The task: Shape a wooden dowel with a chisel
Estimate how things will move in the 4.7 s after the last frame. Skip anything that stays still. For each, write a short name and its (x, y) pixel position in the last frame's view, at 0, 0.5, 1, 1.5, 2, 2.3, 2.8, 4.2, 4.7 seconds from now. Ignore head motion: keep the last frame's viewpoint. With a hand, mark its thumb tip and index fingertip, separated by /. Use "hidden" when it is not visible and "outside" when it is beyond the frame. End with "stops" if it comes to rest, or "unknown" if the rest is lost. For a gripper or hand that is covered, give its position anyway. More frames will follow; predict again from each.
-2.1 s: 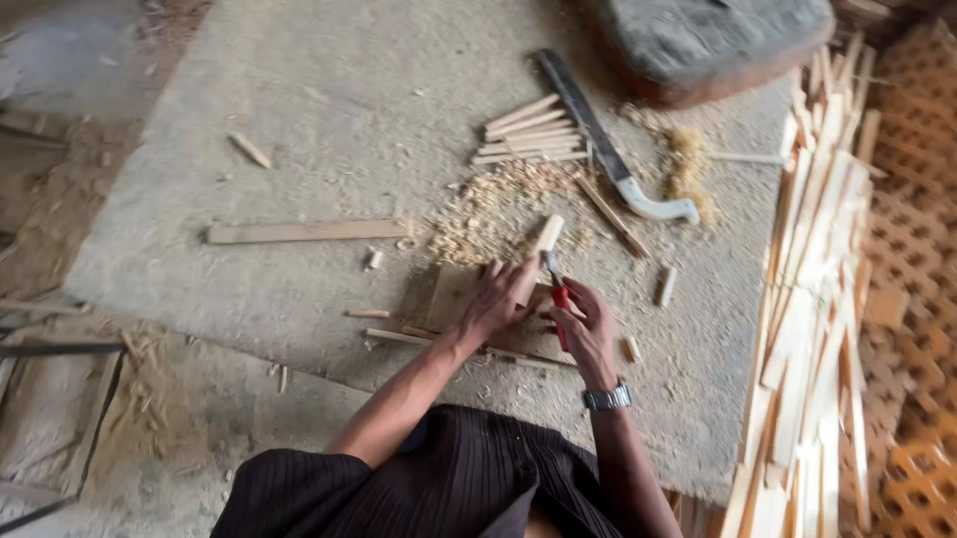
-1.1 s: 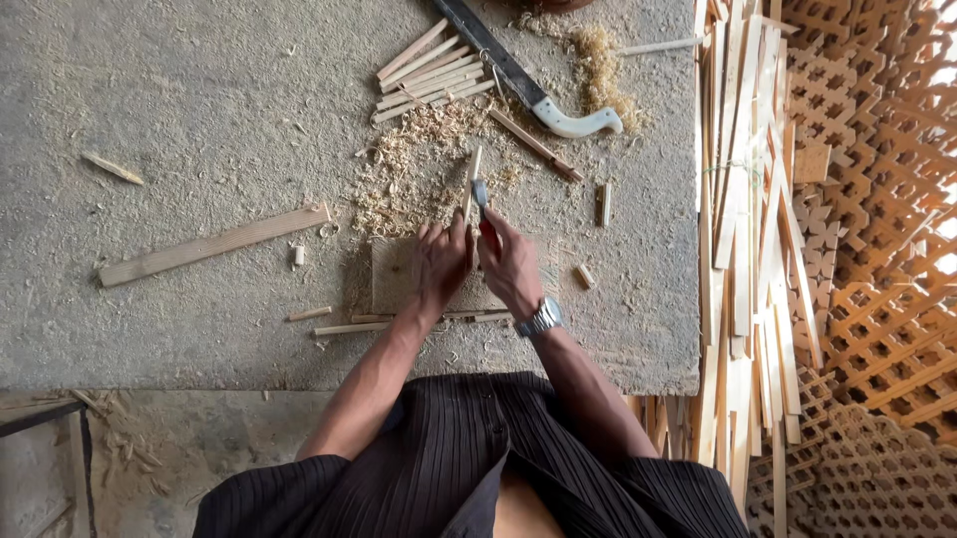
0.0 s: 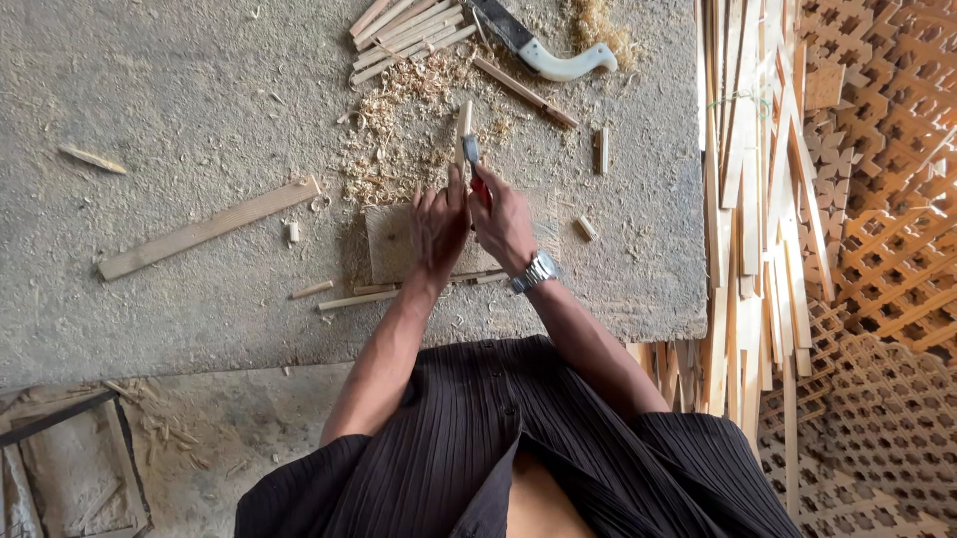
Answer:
red-handled chisel: (477, 176) (477, 187) (473, 179) (471, 169) (469, 176) (470, 172) (473, 157) (466, 192) (464, 175)
left hand: (465, 190)/(455, 168) (462, 191)/(454, 169) (461, 191)/(451, 171) (465, 201)/(449, 170) (462, 203)/(450, 174) (467, 206)/(450, 176) (459, 195)/(454, 187) (449, 189)/(447, 212) (449, 189)/(447, 213)
right hand: (478, 193)/(476, 170) (478, 204)/(475, 180) (470, 201)/(469, 174) (464, 190)/(466, 161) (463, 197)/(463, 167) (464, 192)/(463, 163) (470, 165)/(462, 157) (468, 207)/(464, 181) (467, 191)/(464, 167)

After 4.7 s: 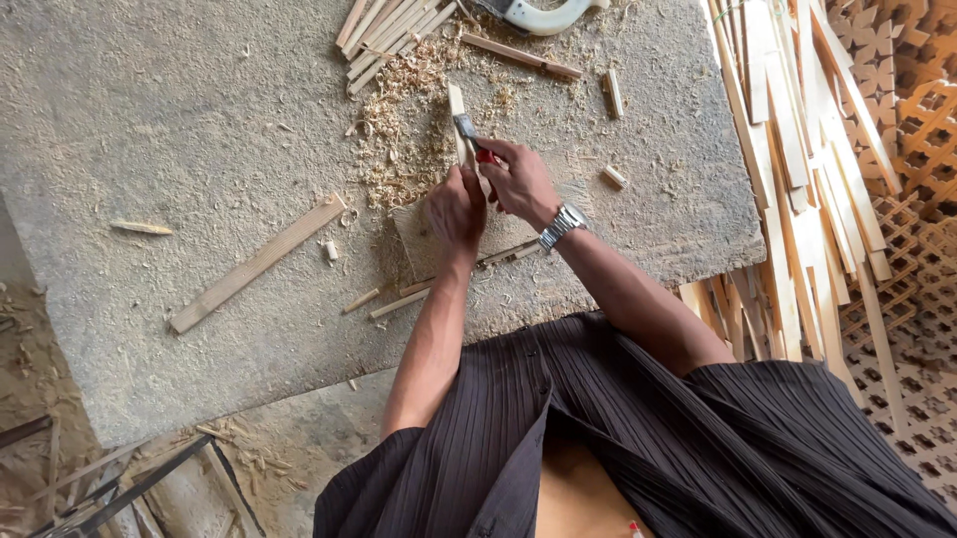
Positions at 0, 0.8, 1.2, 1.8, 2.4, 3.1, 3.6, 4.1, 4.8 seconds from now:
red-handled chisel: (480, 151) (482, 153) (485, 151) (480, 144) (481, 127) (477, 133) (477, 129) (527, 175) (529, 162)
pale wooden stick (dowel workpiece): (462, 130) (465, 130) (465, 124) (467, 126) (467, 126) (463, 124) (463, 124) (479, 122) (488, 132)
left hand: (469, 168)/(472, 193) (474, 166)/(474, 189) (480, 169)/(476, 185) (489, 172)/(478, 185) (475, 163)/(479, 187) (490, 164)/(478, 183) (475, 162)/(477, 185) (486, 165)/(479, 176) (494, 173)/(489, 189)
right hand: (487, 166)/(478, 143) (489, 167)/(481, 149) (492, 166)/(483, 149) (490, 161)/(477, 140) (483, 143)/(470, 126) (479, 147)/(470, 129) (478, 141)/(466, 123) (537, 213)/(532, 170) (537, 188)/(538, 161)

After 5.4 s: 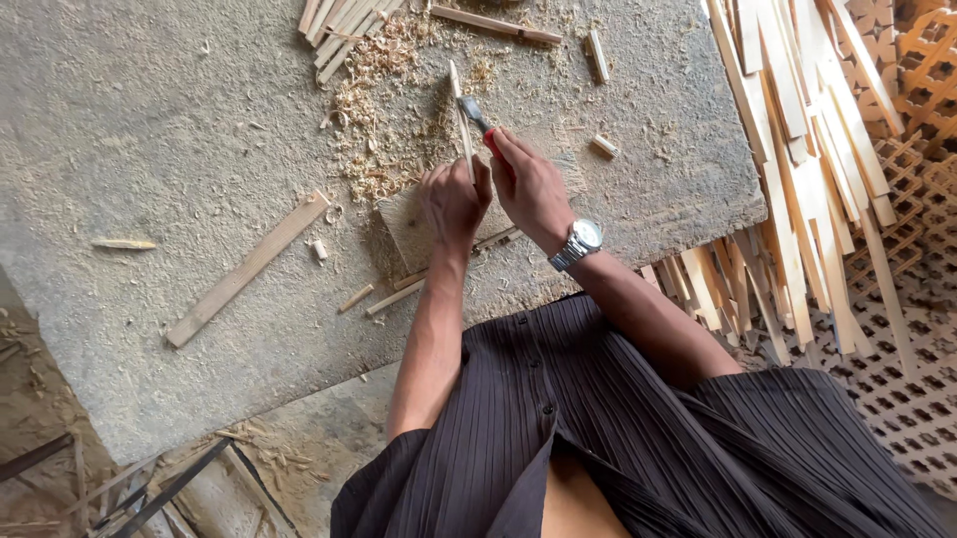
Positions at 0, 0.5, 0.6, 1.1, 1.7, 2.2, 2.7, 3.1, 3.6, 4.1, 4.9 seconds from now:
red-handled chisel: (489, 134) (479, 131) (480, 134) (479, 135) (475, 117) (477, 120) (465, 113) (480, 127) (481, 110) (477, 97) (475, 121)
right hand: (493, 163)/(488, 135) (491, 163)/(481, 135) (491, 166)/(481, 138) (481, 159)/(476, 137) (478, 138)/(472, 118) (480, 147)/(476, 122) (474, 139)/(462, 115) (491, 165)/(478, 131) (491, 141)/(479, 107) (489, 124)/(475, 99) (482, 146)/(473, 121)

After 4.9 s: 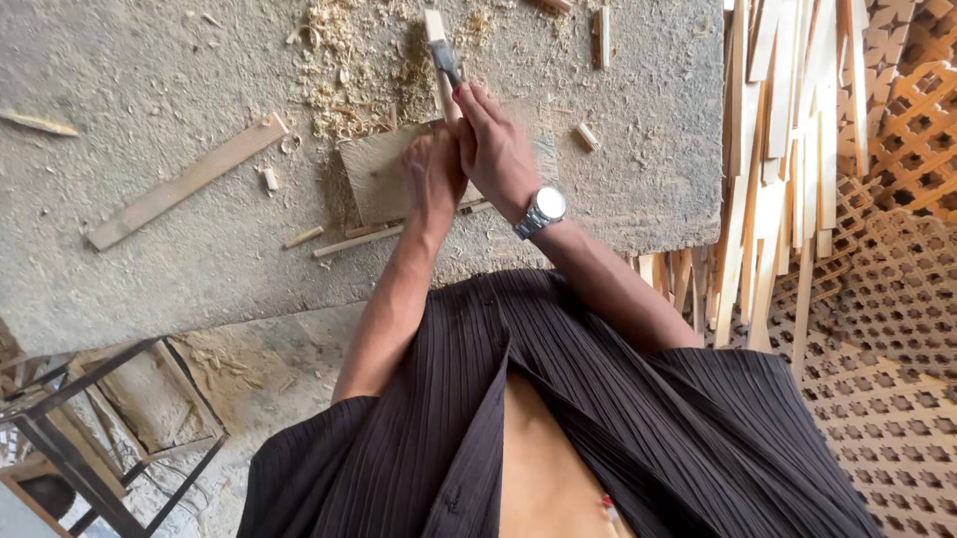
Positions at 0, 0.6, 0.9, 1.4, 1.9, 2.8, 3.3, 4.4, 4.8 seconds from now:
red-handled chisel: (456, 85) (451, 52) (459, 83) (459, 80) (461, 88) (455, 65) (459, 71) (483, 83) (480, 89)
left hand: (467, 130)/(459, 149) (465, 129)/(459, 151) (463, 124)/(454, 152) (457, 125)/(451, 149) (465, 128)/(458, 148) (458, 130)/(454, 152) (463, 124)/(454, 152) (461, 138)/(451, 141) (464, 130)/(444, 105)
right hand: (459, 115)/(455, 85) (462, 88)/(453, 52) (466, 117)/(461, 83) (463, 118)/(467, 80) (470, 126)/(461, 84) (471, 113)/(460, 66) (474, 119)/(465, 72) (493, 127)/(487, 83) (485, 116)/(481, 88)

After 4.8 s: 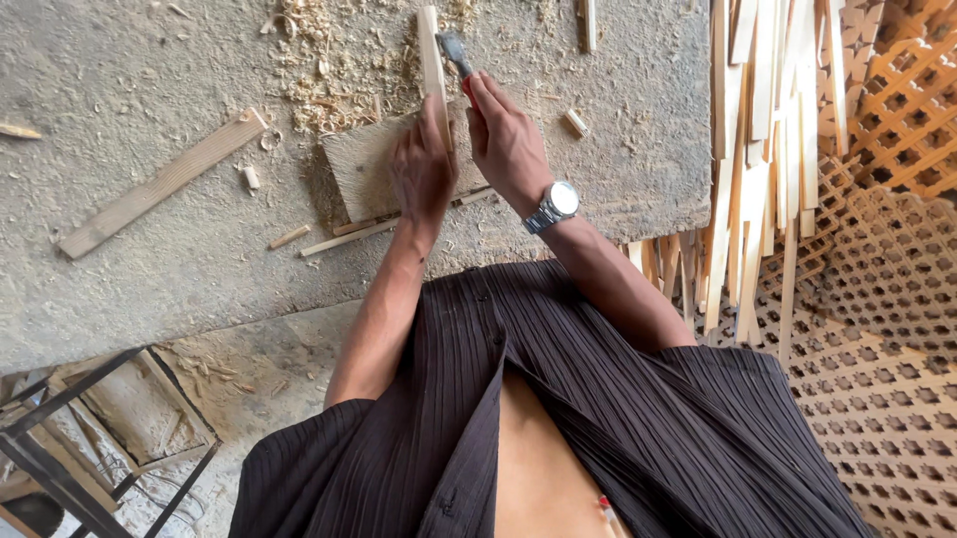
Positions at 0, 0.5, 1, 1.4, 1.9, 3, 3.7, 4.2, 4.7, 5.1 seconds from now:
red-handled chisel: (467, 78) (457, 74) (453, 83) (451, 91) (448, 81) (444, 83) (469, 113) (464, 119) (457, 131) (455, 136)
left hand: (451, 122)/(429, 96) (447, 127)/(427, 94) (447, 124)/(430, 91) (453, 126)/(426, 95) (467, 132)/(436, 99) (451, 132)/(431, 105) (458, 129)/(430, 97) (461, 132)/(436, 110) stops
right hand: (472, 106)/(467, 78) (466, 107)/(457, 73) (461, 124)/(449, 90) (457, 124)/(453, 93) (444, 104)/(440, 66) (441, 113)/(437, 81) (477, 149)/(465, 117) (469, 157)/(457, 120) (466, 168)/(455, 131) (463, 174)/(454, 136)

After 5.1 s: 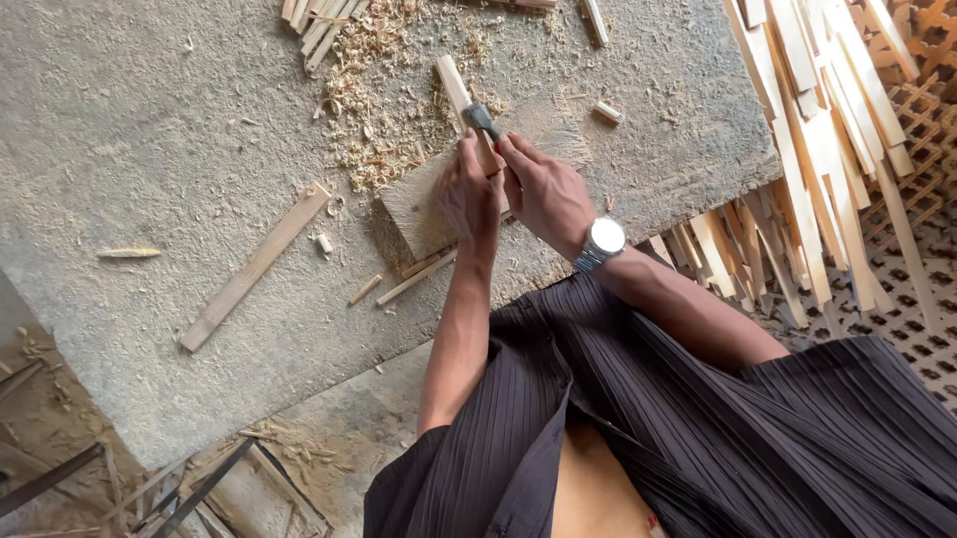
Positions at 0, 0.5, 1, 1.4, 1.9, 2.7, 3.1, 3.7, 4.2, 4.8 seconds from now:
red-handled chisel: (496, 142) (497, 148) (490, 138) (498, 145) (486, 121) (488, 138) (489, 142) (493, 127) (489, 114) (495, 114)
left hand: (495, 152)/(475, 137) (502, 164)/(480, 142) (502, 152)/(478, 140) (502, 150)/(481, 139) (501, 151)/(480, 141) (494, 153)/(485, 154) (497, 151)/(481, 147) stops
right hand: (511, 175)/(495, 143) (510, 185)/(493, 152) (500, 166)/(481, 137) (510, 178)/(493, 148) (495, 155)/(480, 126) (499, 172)/(484, 140) (503, 177)/(485, 141) (510, 161)/(493, 132) (507, 149)/(487, 118) (512, 143)/(488, 117)

